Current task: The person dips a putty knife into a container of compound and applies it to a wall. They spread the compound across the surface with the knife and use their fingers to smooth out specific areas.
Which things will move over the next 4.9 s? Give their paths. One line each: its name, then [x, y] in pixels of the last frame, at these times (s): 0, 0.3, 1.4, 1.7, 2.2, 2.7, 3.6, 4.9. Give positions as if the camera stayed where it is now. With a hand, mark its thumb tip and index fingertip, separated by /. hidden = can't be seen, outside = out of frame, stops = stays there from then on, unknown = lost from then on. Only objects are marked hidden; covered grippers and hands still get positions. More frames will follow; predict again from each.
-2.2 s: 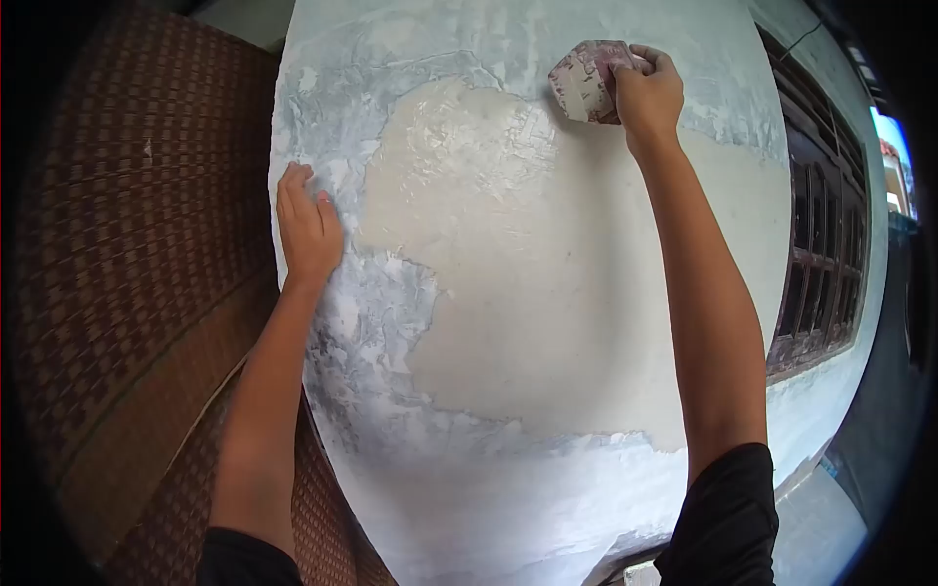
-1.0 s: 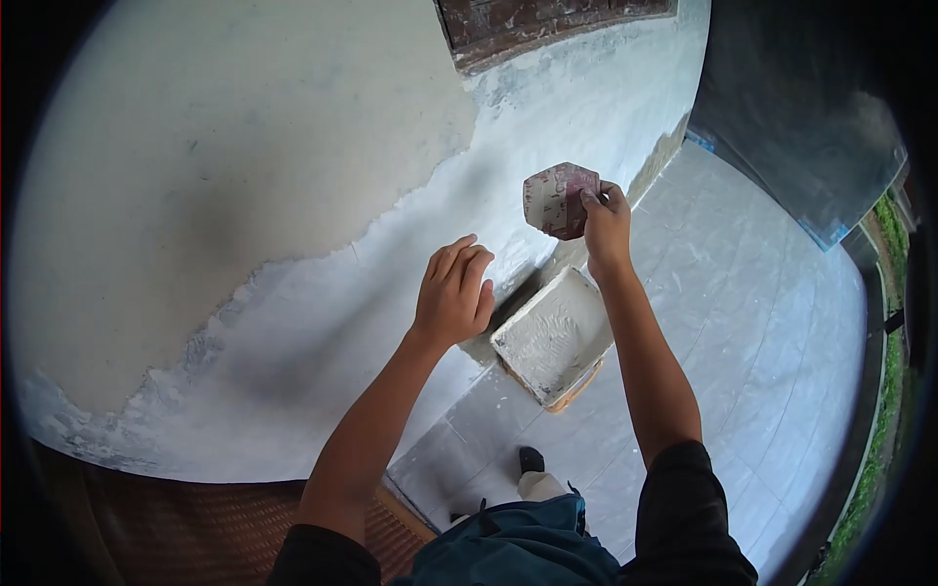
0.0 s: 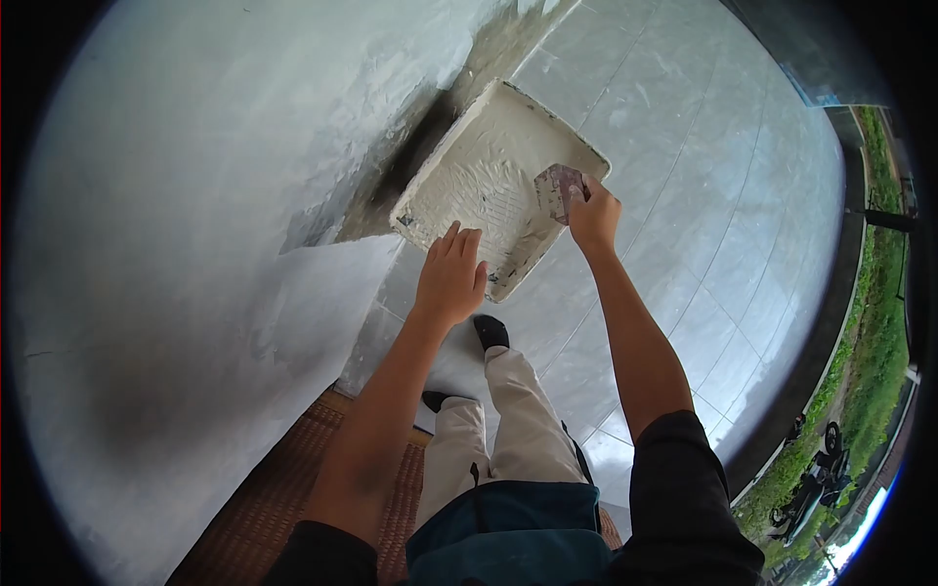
red hexagonal putty scraper: [561, 193] [544, 185] [531, 199] [520, 215] [516, 222] [538, 185] [477, 237] hidden
right hand: [576, 191]/[578, 179] [558, 186]/[558, 175] [546, 190]/[548, 189] [533, 205]/[536, 199] [535, 215]/[533, 209] [548, 179]/[555, 169] [487, 226]/[484, 221] unknown

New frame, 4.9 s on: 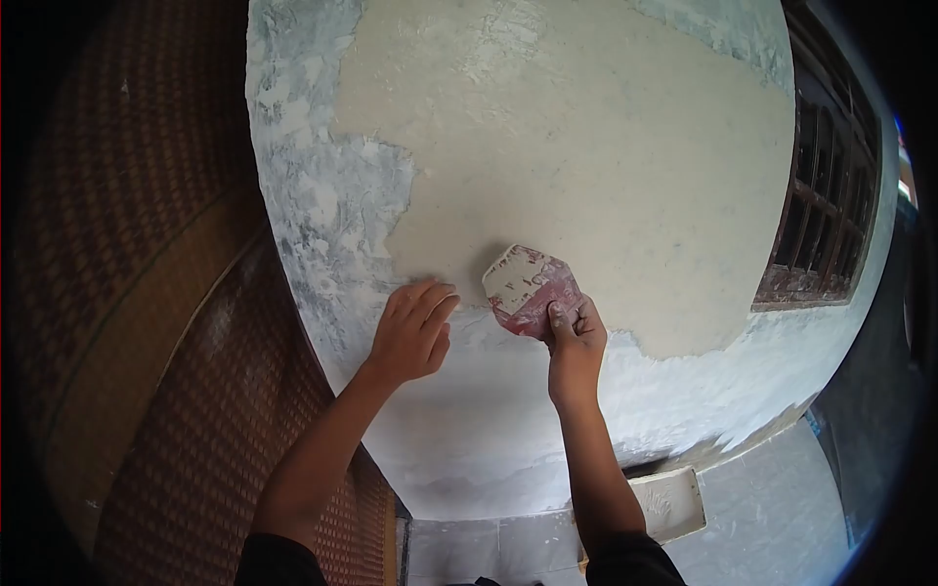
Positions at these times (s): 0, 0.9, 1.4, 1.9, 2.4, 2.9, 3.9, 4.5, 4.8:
red hexagonal putty scraper: [531, 292] [391, 191] [382, 189] [380, 191] [375, 197] [402, 115] [411, 119] [401, 110] [415, 100]
left hand: [441, 329]/[454, 300] [319, 126]/[292, 99] [317, 132]/[293, 105] [313, 123]/[289, 98] [320, 93]/[285, 68] stops
right hand: [554, 307]/[550, 291] [365, 228]/[363, 197] [354, 234]/[351, 206] [349, 232]/[347, 203] [374, 227]/[366, 196] [429, 101]/[410, 72] [438, 97]/[424, 67] [424, 102]/[406, 71] [434, 89]/[421, 59]

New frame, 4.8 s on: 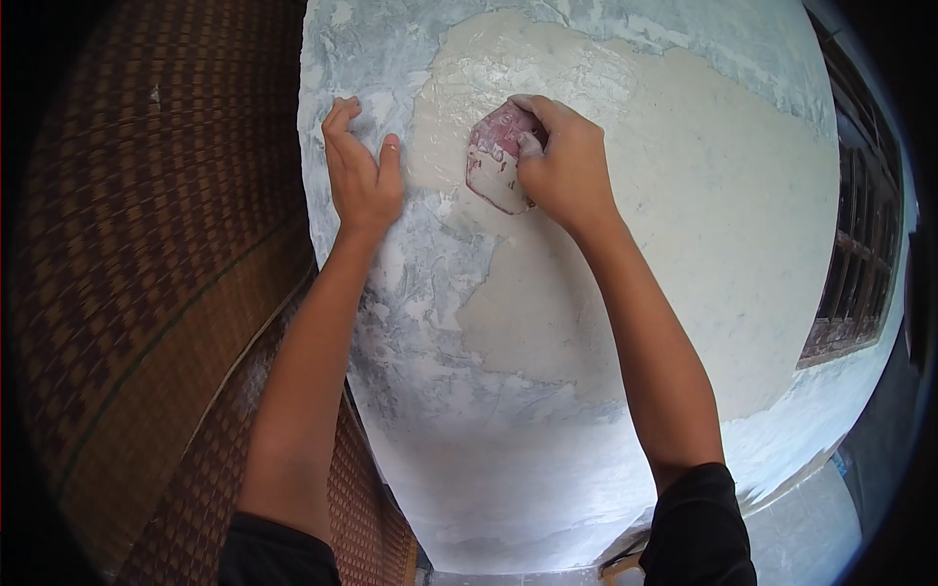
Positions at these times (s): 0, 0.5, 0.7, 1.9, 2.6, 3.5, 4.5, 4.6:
red hexagonal putty scraper: [506, 157] [510, 168] [533, 164] [561, 192] [565, 201] [558, 199] [772, 364] [785, 403]
right hand: [528, 146]/[512, 109] [536, 159]/[524, 121] [552, 161]/[541, 123] [582, 193]/[576, 153] [584, 200]/[582, 165] [579, 195]/[581, 160] [786, 365]/[789, 357] [798, 404]/[801, 398]

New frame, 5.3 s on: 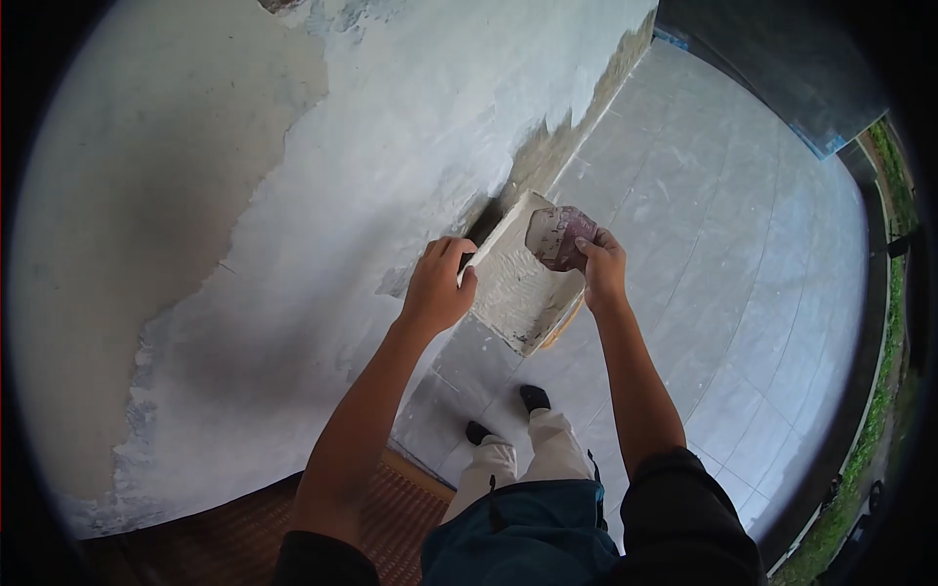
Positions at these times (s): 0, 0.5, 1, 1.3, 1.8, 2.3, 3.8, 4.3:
red hexagonal putty scraper: [561, 237] [573, 313] [571, 314] [575, 318] [596, 321] [565, 277] [551, 268] [535, 309]
left hand: [469, 270]/[472, 251] [504, 311]/[506, 294] unknown
right hand: [579, 239]/[577, 227] [585, 314]/[586, 308] [580, 316]/[582, 310] [585, 321]/[587, 316] [606, 322]/[608, 318] [572, 274]/[575, 272] [557, 262]/[561, 262] [546, 303]/[544, 299]

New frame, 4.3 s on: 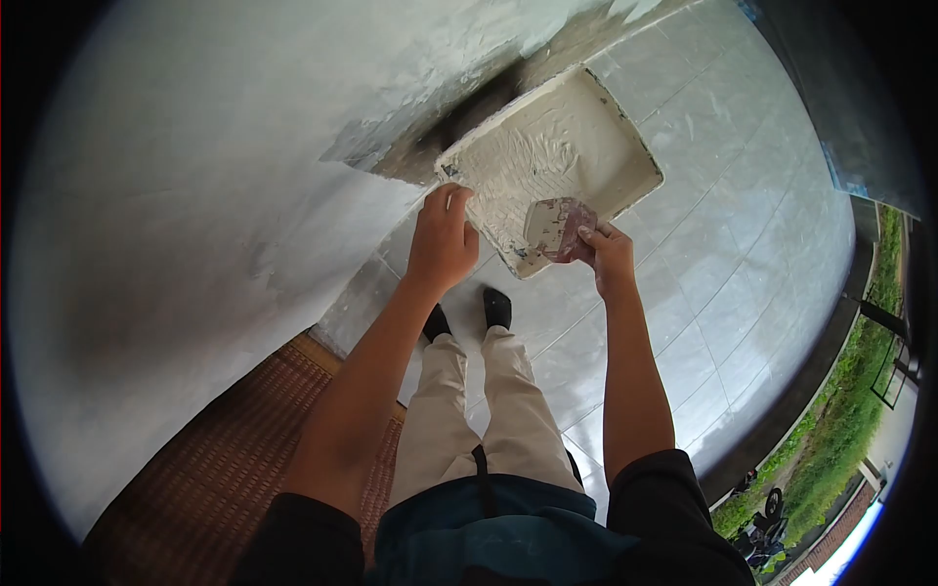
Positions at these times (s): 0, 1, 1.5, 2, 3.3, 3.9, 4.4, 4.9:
right hand: [582, 228]/[576, 219] [235, 3]/outside unknown

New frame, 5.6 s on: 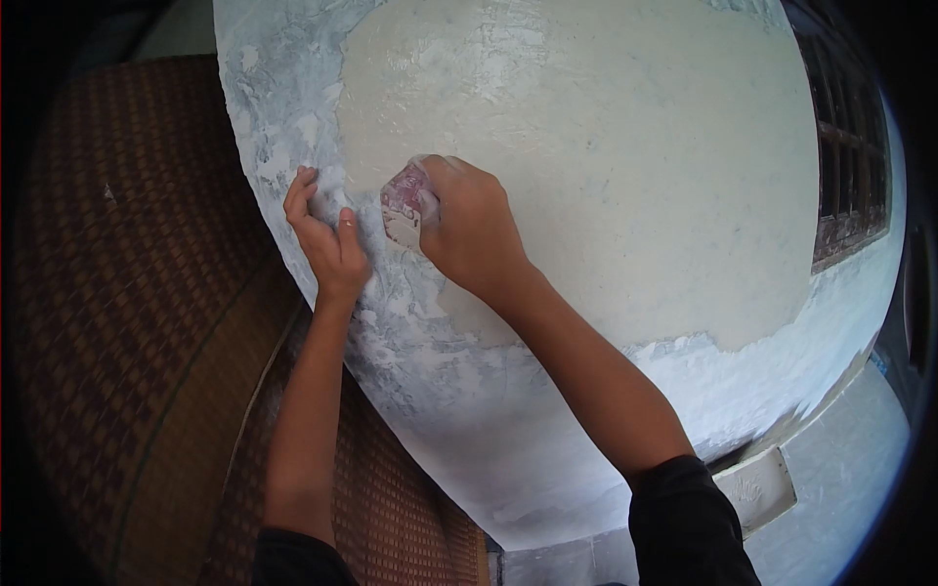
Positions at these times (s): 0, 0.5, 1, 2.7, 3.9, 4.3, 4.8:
red hexagonal putty scraper: [410, 205] [436, 163] [455, 189] [443, 217] [504, 190] [489, 185] [465, 158]
right hand: [445, 190]/[434, 157] [445, 164]/[440, 129] [472, 189]/[460, 154] [464, 209]/[457, 176] [527, 179]/[529, 144] [509, 165]/[499, 131] [477, 136]/[463, 105]

